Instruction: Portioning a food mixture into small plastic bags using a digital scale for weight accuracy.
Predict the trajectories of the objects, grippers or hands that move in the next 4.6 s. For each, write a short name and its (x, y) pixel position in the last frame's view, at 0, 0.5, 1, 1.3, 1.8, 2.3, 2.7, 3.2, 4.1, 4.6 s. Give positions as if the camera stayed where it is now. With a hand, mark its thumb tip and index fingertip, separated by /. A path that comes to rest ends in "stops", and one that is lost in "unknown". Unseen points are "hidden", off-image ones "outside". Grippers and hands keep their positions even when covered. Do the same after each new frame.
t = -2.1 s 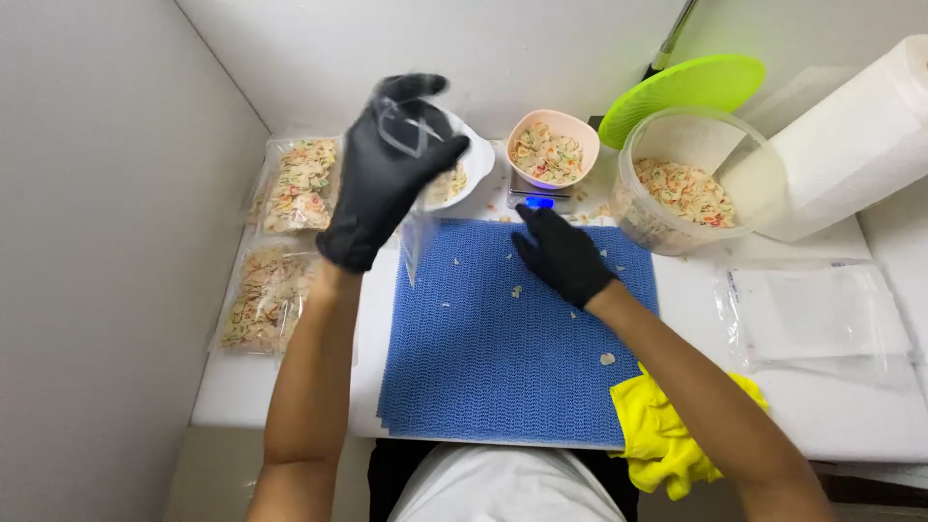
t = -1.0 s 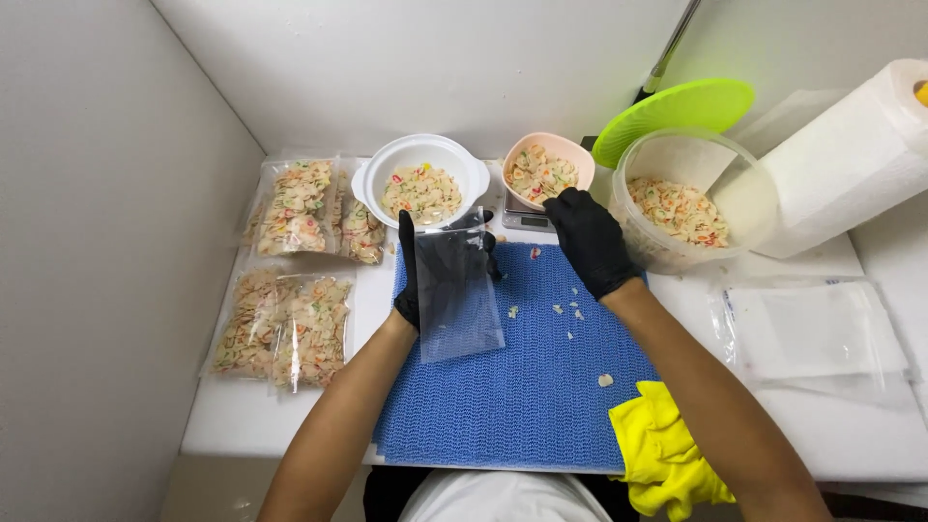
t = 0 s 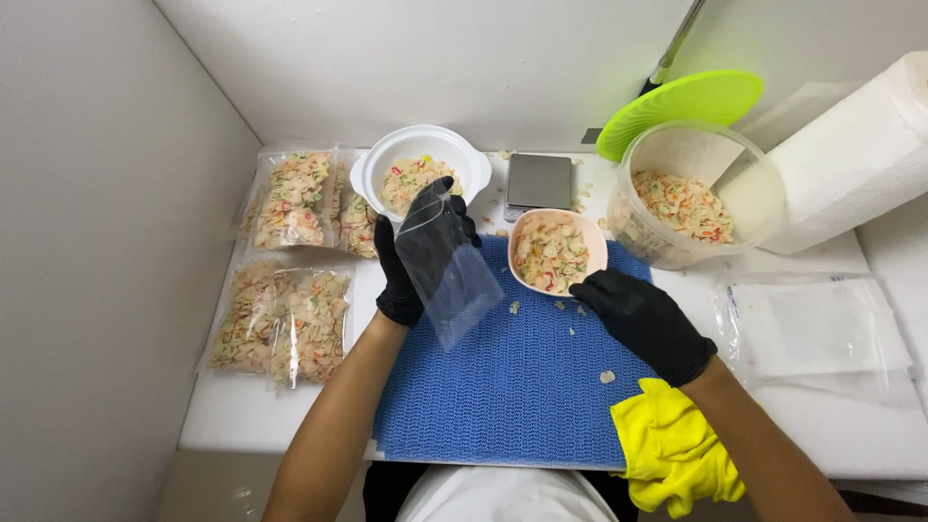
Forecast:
clear plastic bag: (447, 271) (465, 257) (474, 248) (467, 252) (462, 261) stops
left hand: (374, 217)/(447, 176) (517, 288)/(487, 191) (528, 272)/(502, 190) (516, 272)/(486, 199) (522, 282)/(499, 212) (522, 289)/(509, 208) (522, 284)/(509, 214) (522, 278)/(507, 217) stops
right hand: (586, 303)/(575, 294) (554, 252)/(551, 229) (547, 249)/(543, 241) (545, 253)/(542, 242) (545, 264)/(537, 243) (553, 244)/(549, 227) (547, 253)/(552, 248) (542, 251)/(544, 242) (548, 248)/(547, 244) (556, 232)/(565, 232)

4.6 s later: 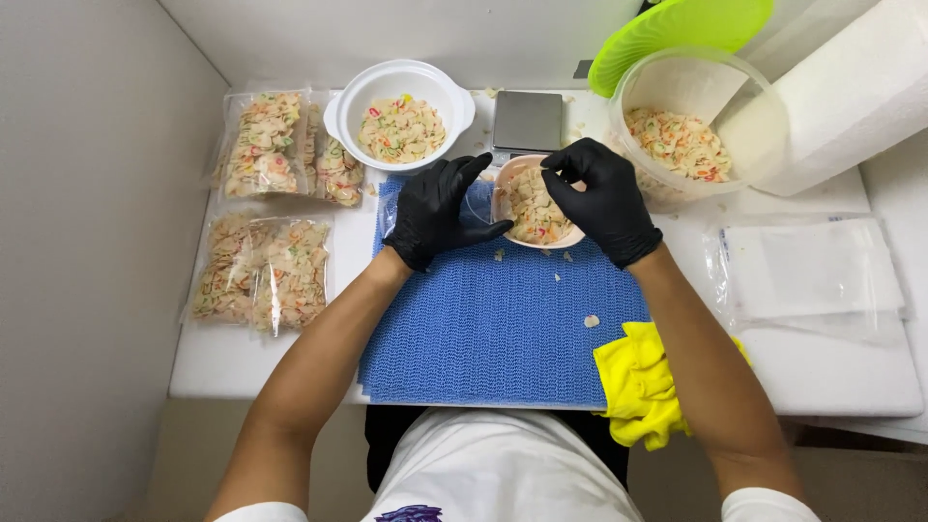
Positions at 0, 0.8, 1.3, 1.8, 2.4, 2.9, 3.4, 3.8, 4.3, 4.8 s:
right hand: (538, 170)/(548, 171) (528, 195)/(532, 189) (536, 208)/(540, 180) (540, 193)/(533, 186) (526, 203)/(530, 201) (541, 176)/(541, 167) (519, 215)/(516, 193) (525, 191)/(533, 188) (517, 218)/(520, 196) (523, 193)/(538, 188)

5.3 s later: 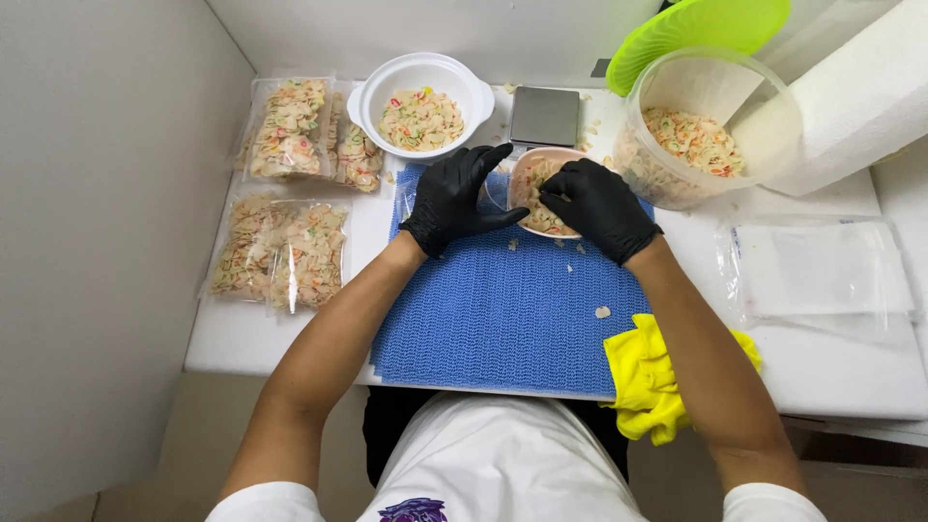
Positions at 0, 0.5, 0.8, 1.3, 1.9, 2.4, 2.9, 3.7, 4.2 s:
clear plastic bag: (461, 193) (461, 193) (462, 193) (461, 193) (461, 192) (461, 192) (562, 170) (603, 154) (576, 160)
small pink bowl of food mixture: (552, 193) (552, 193) (552, 193) (552, 193) (552, 193) (552, 193) (564, 194) (514, 187) (516, 188)
left hand: (523, 208)/(511, 144) (525, 206)/(511, 144) (523, 205)/(511, 144) (524, 206)/(510, 144) (525, 207)/(512, 144) (521, 210)/(500, 139) (595, 193)/(588, 98) (479, 177)/(473, 175) (489, 160)/(477, 155)
right hand: (541, 200)/(544, 195) (552, 171)/(553, 168) (549, 164)/(542, 151) (538, 165)/(542, 149) (553, 172)/(550, 166) (562, 153)/(557, 138) (510, 224)/(548, 132) (585, 171)/(641, 78) (509, 211)/(559, 126)

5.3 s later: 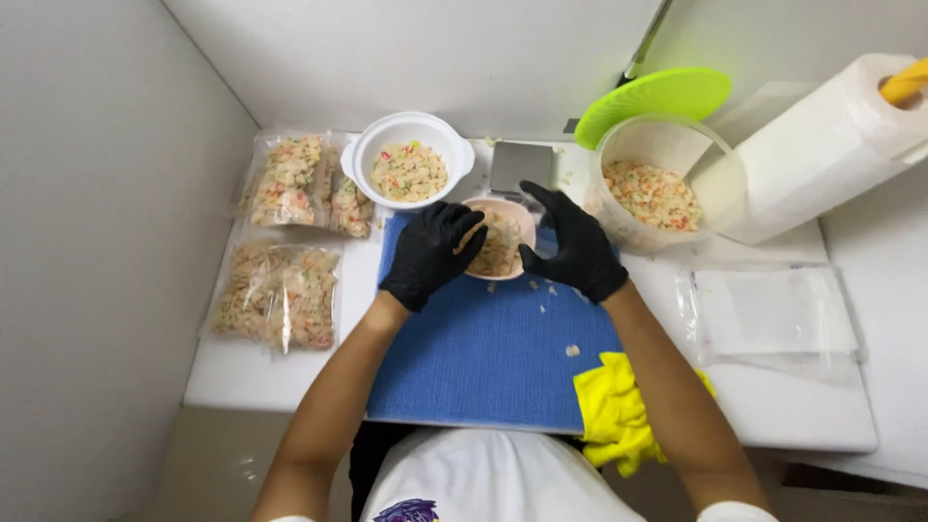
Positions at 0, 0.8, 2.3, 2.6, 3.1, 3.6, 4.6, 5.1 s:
left hand: (483, 230)/(482, 217) (490, 245)/(487, 232) (474, 243)/(489, 231) (508, 216)/(510, 197) (492, 250)/(495, 226) (509, 199)/(506, 187) (519, 194)/(515, 188) (494, 241)/(495, 234)

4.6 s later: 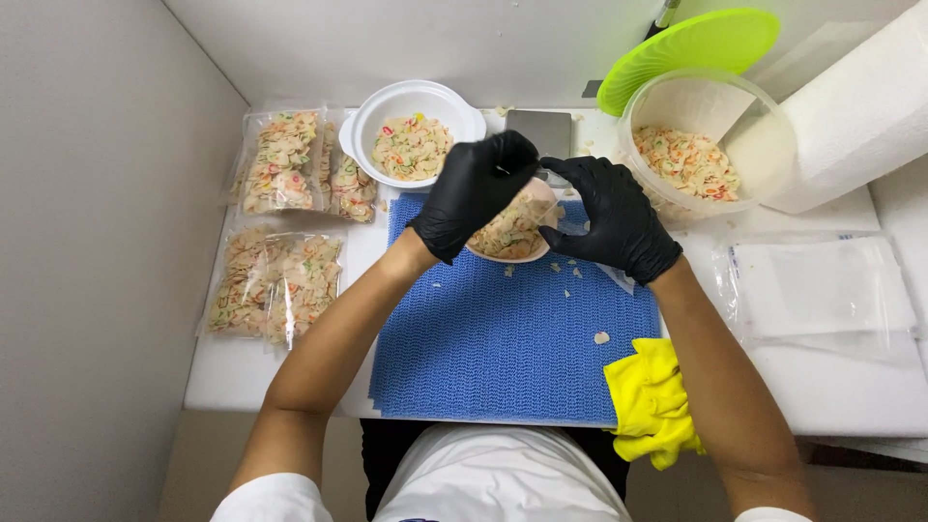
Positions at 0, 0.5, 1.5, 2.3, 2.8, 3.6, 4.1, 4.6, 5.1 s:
left hand: (541, 167)/(536, 160) (508, 221)/(509, 213) (499, 202)/(505, 194) (505, 236)/(506, 214) (513, 164)/(522, 153) (529, 173)/(534, 160) (512, 215)/(506, 196) (512, 191)/(510, 173) (500, 198)/(501, 189)

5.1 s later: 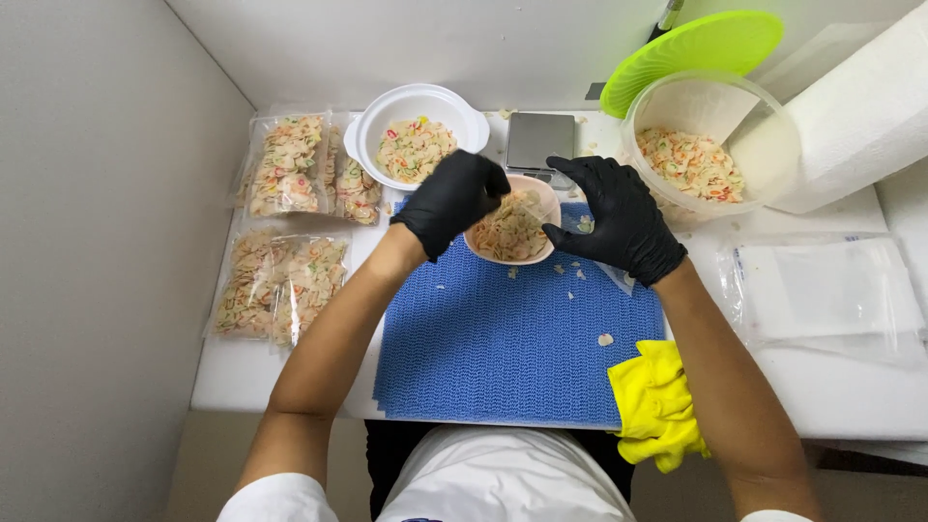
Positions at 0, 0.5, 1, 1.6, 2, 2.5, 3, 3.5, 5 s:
clear plastic bag: (577, 225) (577, 225) (582, 224) (579, 227) (596, 202) (595, 224) (583, 226) stops
left hand: (502, 199)/(503, 190) (538, 177)/(544, 167) (531, 245)/(532, 221) (545, 190)/(549, 170) (517, 205)/(518, 188) (514, 230)/(510, 219) (545, 182)/(549, 159) (513, 220)/(514, 211) (516, 182)/(520, 170)
right hand: (541, 234)/(551, 159) (542, 228)/(552, 157) (544, 227)/(558, 152) (543, 232)/(552, 161) (578, 191)/(631, 104) (547, 226)/(560, 142) (540, 223)/(551, 145) (543, 220)/(558, 144) (545, 215)/(560, 141)

